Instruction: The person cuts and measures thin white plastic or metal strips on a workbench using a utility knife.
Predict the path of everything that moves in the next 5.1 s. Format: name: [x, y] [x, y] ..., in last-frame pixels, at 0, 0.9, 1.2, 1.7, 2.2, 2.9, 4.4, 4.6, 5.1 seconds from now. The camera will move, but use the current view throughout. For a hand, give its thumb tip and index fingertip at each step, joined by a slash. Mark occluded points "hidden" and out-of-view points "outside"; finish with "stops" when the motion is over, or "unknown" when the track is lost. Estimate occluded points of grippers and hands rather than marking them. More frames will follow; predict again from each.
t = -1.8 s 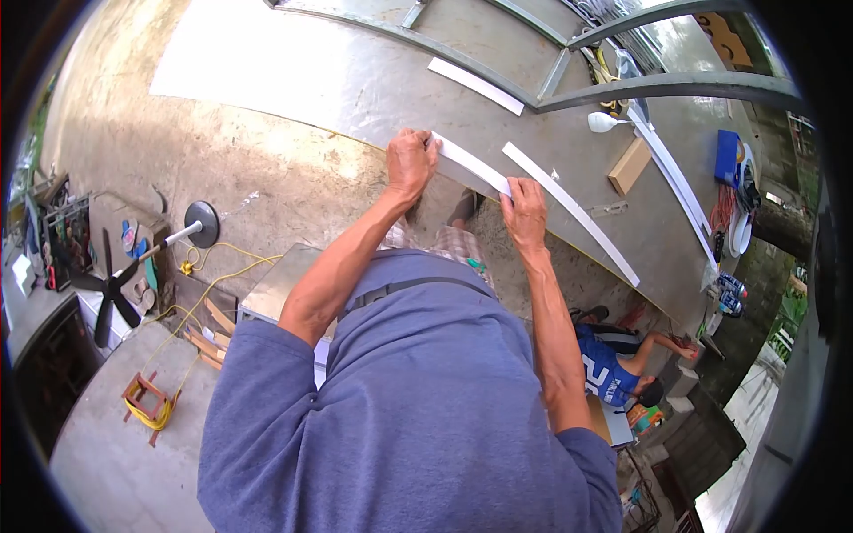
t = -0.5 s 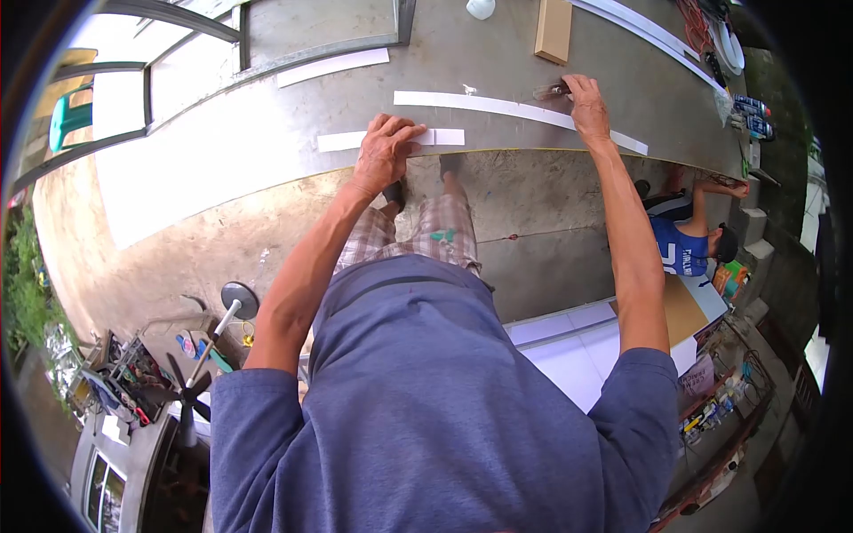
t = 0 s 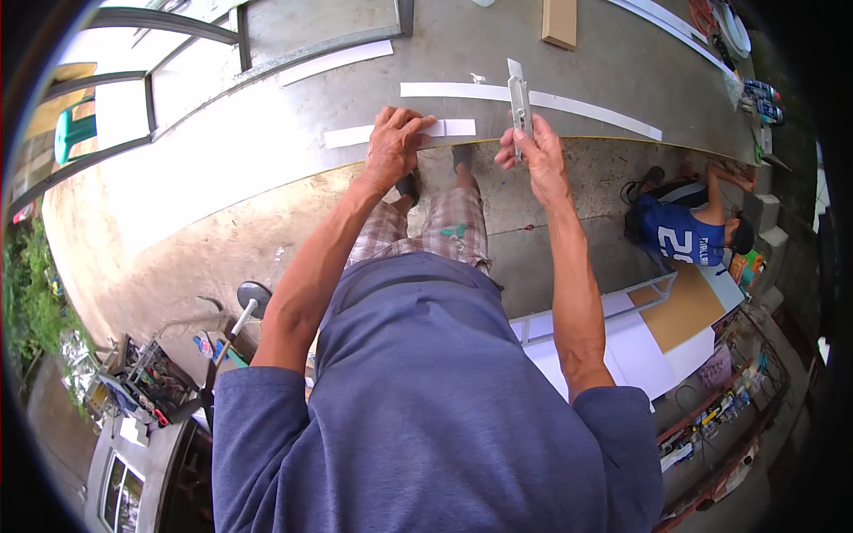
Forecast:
short white plastic strip: [381, 132] [382, 131] [381, 132] [383, 132] [361, 115] [304, 78] stops
silver utility knife: [520, 109] [452, 155] [451, 153] [453, 170] [505, 171] [463, 145] [450, 138] [452, 140] [452, 147]
left hand: [421, 137]/[434, 120] [426, 136]/[434, 121] [425, 136]/[434, 121] [421, 136]/[435, 119] [403, 110]/[411, 93] [431, 134]/[431, 116] stops
right hand: [518, 128]/[511, 119] [454, 190]/[466, 147] [448, 187]/[461, 142] [448, 203]/[460, 164] [499, 185]/[496, 177] [459, 157]/[467, 156] [442, 155]/[455, 154] [444, 157]/[458, 156] [444, 164]/[457, 162]

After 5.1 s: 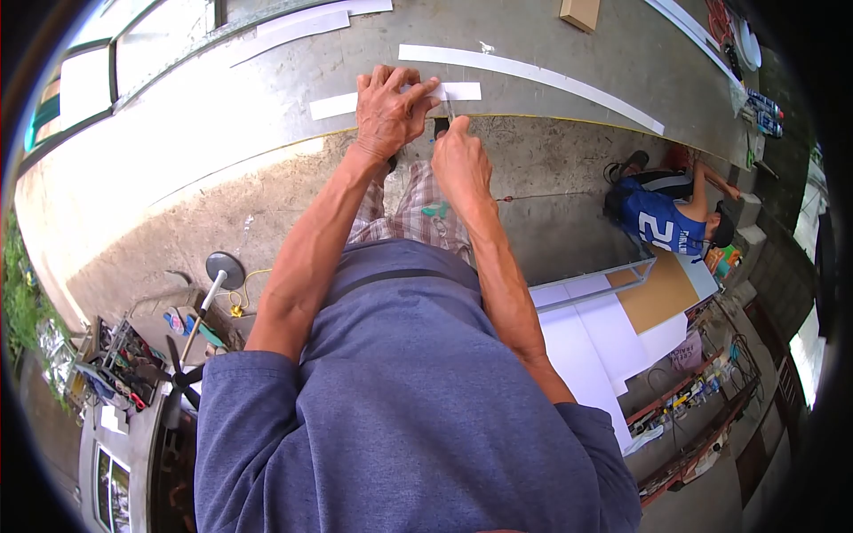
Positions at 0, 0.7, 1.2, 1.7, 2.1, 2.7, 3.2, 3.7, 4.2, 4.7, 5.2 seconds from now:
silver utility knife: [453, 120] [458, 109] [452, 103] [450, 98] [450, 101] [450, 106] [450, 115] [456, 101] [453, 102] [452, 101] [450, 92]
right hand: [442, 138]/[456, 136] [452, 127]/[461, 132] [448, 113]/[457, 121] [446, 110]/[457, 114] [440, 117]/[454, 118] [441, 123]/[454, 125] [443, 136]/[456, 137] [451, 114]/[462, 118] [445, 111]/[456, 118] [445, 112]/[455, 119] [442, 112]/[456, 112]

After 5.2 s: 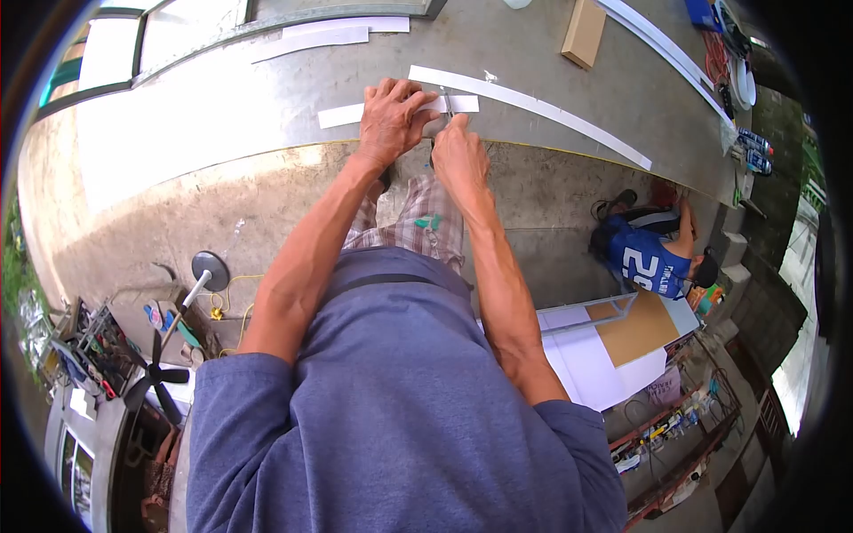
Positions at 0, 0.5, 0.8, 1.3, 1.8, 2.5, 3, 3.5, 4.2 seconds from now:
short white plastic strip: [397, 108] [397, 108] [397, 107] [398, 108] [405, 123] [332, 111] [308, 62] stops
silver utility knife: [450, 115] [449, 126] [449, 140] [490, 129] [484, 113] [523, 146] [537, 99] [504, 96] [503, 52]
small white plastic offcut: hidden hidden hidden hidden [457, 126] [484, 150] [499, 110] [471, 116] [400, 167]
left hand: [435, 116]/[433, 98] [433, 112]/[435, 98] [433, 110]/[433, 94] [435, 112]/[436, 93] [449, 142]/[451, 118] [382, 114]/[387, 85] [342, 79]/[336, 36] [454, 116]/[444, 104] [385, 167]/[389, 160]
right hand: [441, 132]/[454, 133] [440, 139]/[453, 141] [440, 152]/[452, 154] [471, 129]/[479, 137] [472, 126]/[469, 117] [500, 150]/[498, 147] [518, 108]/[515, 105] [491, 108]/[487, 105] [521, 61]/[523, 36]

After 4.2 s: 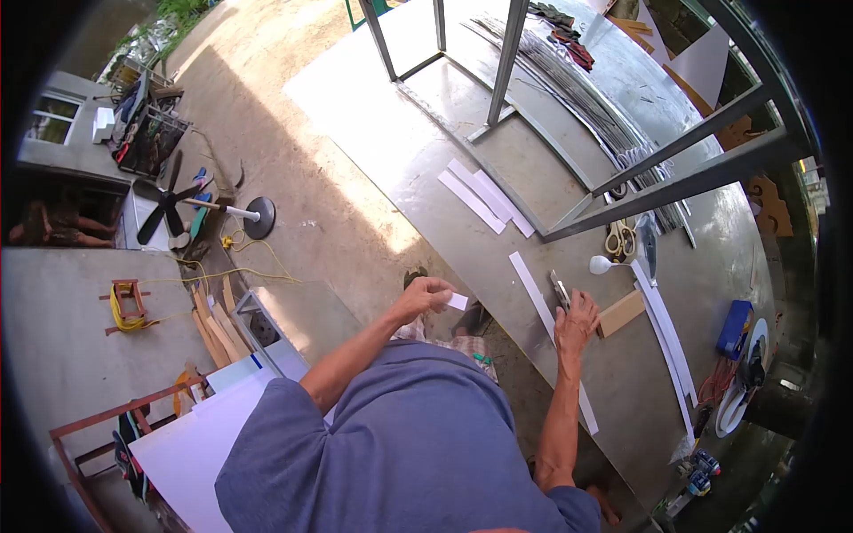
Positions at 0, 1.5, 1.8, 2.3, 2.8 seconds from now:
small white plastic offcut: [456, 301] [271, 157] [276, 122] [310, 98] hidden
left hand: [450, 293]/[454, 293] [269, 153]/[275, 151] [271, 124]/[275, 122] [310, 96]/[313, 96] [375, 89]/[385, 91]
right hand: [566, 304]/[579, 290] [324, 59]/[324, 53] [342, 49]/[346, 40] stops

